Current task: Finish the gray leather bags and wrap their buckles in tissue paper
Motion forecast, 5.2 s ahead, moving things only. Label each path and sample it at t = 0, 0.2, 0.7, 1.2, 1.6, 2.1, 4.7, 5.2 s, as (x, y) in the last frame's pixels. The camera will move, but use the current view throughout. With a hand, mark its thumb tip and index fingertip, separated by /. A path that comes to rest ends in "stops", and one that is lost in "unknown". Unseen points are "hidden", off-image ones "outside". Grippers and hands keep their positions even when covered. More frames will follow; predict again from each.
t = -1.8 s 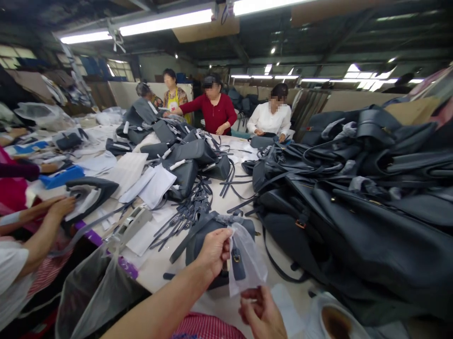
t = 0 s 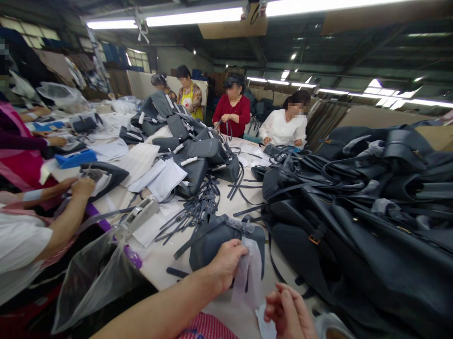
gray leather bag: (223, 245) (224, 247) (225, 245) (224, 247) (223, 246) (222, 251) (240, 246) (229, 248)
white tissue paper: (248, 275) (251, 277) (261, 271) (251, 277) (242, 273) (232, 279) (237, 263) (239, 256)
left hand: (253, 252)/(248, 250) (252, 256)/(247, 254) (255, 248)/(246, 251) (250, 241)/(251, 252) (248, 251)/(243, 249) (237, 245)/(232, 248) (247, 249)/(242, 245) (245, 253)/(244, 260)
right hand: (274, 289)/(269, 287) (258, 276)/(250, 275) (252, 289)/(257, 280) (255, 298)/(247, 279) (255, 297)/(251, 271) (240, 245)/(242, 258) unknown

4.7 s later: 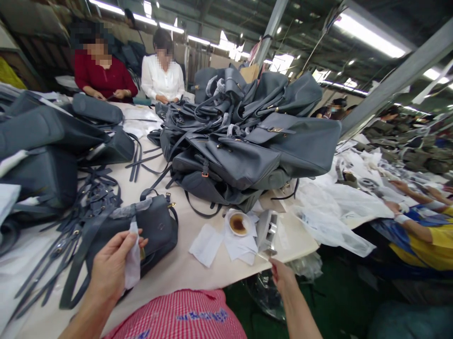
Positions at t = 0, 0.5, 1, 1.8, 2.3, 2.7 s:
gray leather bag: (131, 237) (114, 251) (105, 258) (101, 262) (107, 261) (112, 265)
white tissue paper: (132, 256) (131, 248) (125, 252) (116, 278) (114, 299) (118, 302)
left hand: (137, 234)/(135, 233) (135, 241)/(140, 246) (127, 255)/(130, 245) (118, 256)/(110, 264) (115, 263)/(112, 266) (126, 262)/(120, 269)

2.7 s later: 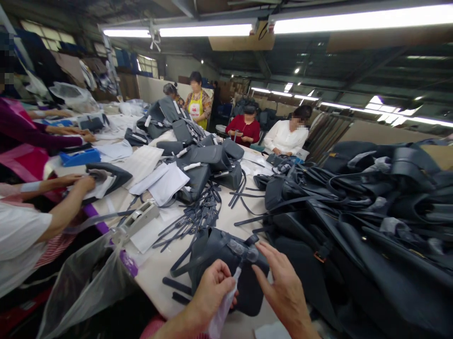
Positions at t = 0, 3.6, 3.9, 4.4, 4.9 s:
gray leather bag: (226, 268) (231, 182) stops
gray leather bag: hidden (204, 273) (223, 279) (225, 261) (226, 261)
left hand: (240, 279)/(229, 278) (180, 230)/(184, 225) (208, 250)/(207, 240) (212, 259)/(208, 269) (214, 275)/(206, 286)
right hand: (255, 267)/(251, 249) (235, 275)/(225, 271) (260, 290)/(248, 284) (225, 293)/(230, 320) (232, 257)/(232, 252)

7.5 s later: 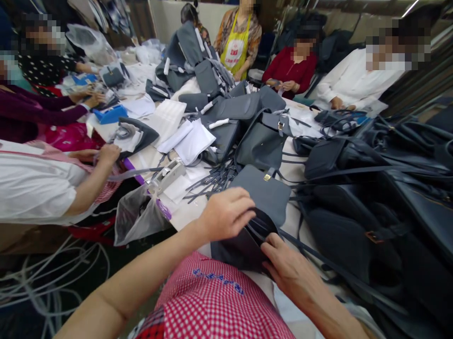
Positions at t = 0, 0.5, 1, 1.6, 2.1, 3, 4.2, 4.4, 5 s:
gray leather bag: (248, 221) (248, 231) (243, 227) (243, 228) (247, 215) (249, 224) (245, 229) stops
left hand: (252, 210)/(256, 202) (243, 217)/(247, 219) (248, 263)/(248, 269) (217, 220)/(214, 227) (287, 252)/(294, 247) (283, 253)/(281, 259) (278, 253)/(279, 260) (283, 262)/(282, 262) (285, 253)/(277, 262)
right hand: (268, 261)/(260, 258) (263, 243)/(261, 251) unknown

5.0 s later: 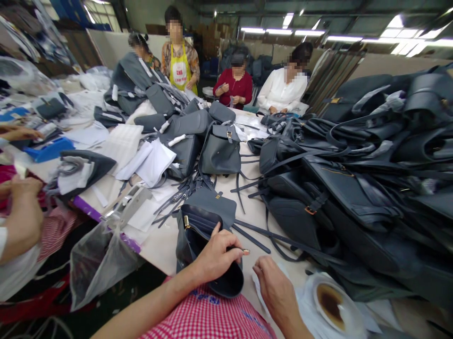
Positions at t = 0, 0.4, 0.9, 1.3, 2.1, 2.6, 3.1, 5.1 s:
gray leather bag: (207, 240) (206, 242) (206, 242) (204, 243) (205, 242) (206, 243) (205, 243) (193, 238)
left hand: (244, 251)/(239, 263) (242, 257)/(242, 263) (240, 256)/(240, 266) (239, 250)/(236, 263) (240, 250)/(244, 260) (239, 250)/(244, 258) (236, 250)/(241, 261) (196, 201)/(197, 208)
right hand: (257, 265)/(255, 274) (250, 258)/(248, 263) (252, 261)/(250, 267) (250, 275)/(247, 282) (250, 257)/(245, 251) (249, 249)/(248, 258) (268, 254)/(263, 256) unknown

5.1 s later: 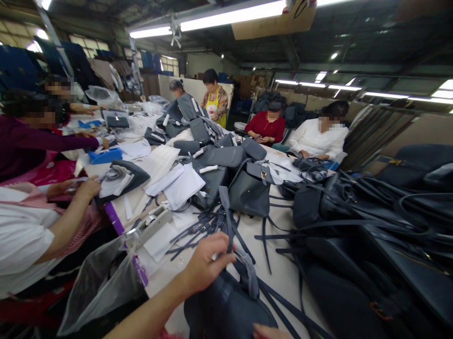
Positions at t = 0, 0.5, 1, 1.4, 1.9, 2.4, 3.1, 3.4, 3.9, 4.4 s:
gray leather bag: (226, 306) (224, 310) (226, 317) (220, 315) (240, 331) (241, 338) (241, 326) (240, 322) (240, 327) (237, 329)
left hand: (235, 254)/(232, 262) (245, 328)/(253, 331) (232, 252)/(233, 251) (234, 259)/(231, 262) (225, 302)/(235, 308) (225, 314)/(222, 297) (228, 303)/(225, 311) (233, 308)/(231, 312) (237, 310)/(232, 319) (245, 332)/(237, 317)

